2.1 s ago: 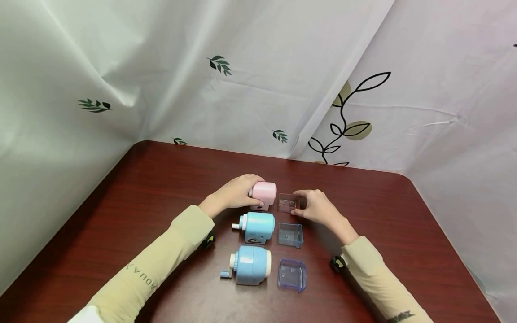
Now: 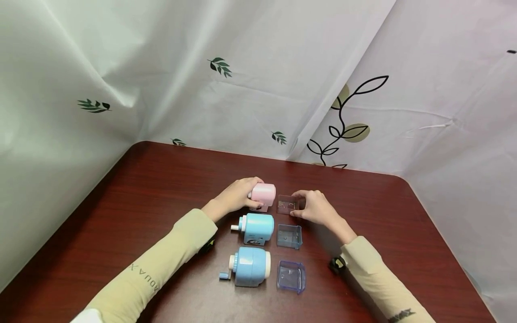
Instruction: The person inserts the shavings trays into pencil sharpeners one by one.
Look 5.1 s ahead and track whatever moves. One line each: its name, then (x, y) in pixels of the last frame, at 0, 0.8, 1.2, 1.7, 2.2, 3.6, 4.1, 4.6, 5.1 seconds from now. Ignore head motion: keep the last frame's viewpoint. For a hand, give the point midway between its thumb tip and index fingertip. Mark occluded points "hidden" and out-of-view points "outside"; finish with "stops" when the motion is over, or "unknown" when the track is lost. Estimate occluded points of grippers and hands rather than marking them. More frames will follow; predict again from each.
clear pink shavings tray: (287, 205) (285, 203) (284, 203) (281, 204) (280, 204) (276, 205) stops
right hand: (289, 206) (287, 204) (286, 204) (283, 204) (282, 205) (278, 206) (277, 204) (275, 204) (273, 204)

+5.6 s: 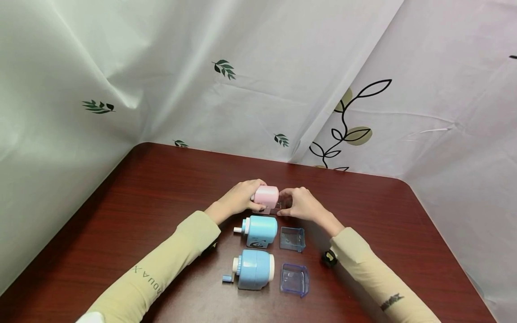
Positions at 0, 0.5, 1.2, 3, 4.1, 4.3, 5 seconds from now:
right hand: (275, 206) (273, 206) (271, 207) (269, 207) (265, 206) stops

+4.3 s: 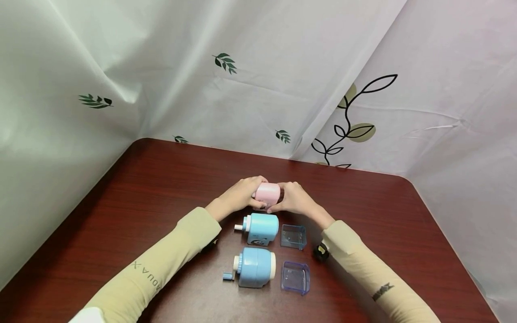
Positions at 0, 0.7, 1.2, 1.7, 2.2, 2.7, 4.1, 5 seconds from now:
left hand: (263, 196) (263, 196) (263, 197) (264, 192) (263, 191) (265, 192) (263, 216) (265, 230)
right hand: (265, 203) (265, 203) (265, 204) (268, 201) (276, 200) (284, 200) (291, 225) (293, 240)

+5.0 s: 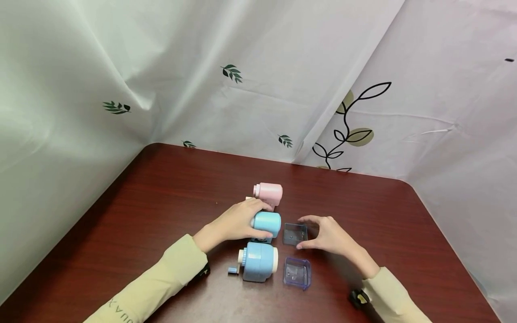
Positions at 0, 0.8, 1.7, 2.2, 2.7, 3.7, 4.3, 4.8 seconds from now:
clear blue shavings tray: (295, 234) (295, 235) (295, 234) (294, 234) (293, 233) (288, 233) (283, 233) (281, 233)
right hand: (295, 236) (295, 239) (295, 239) (294, 238) (293, 237) (286, 236) (282, 236) (280, 236)

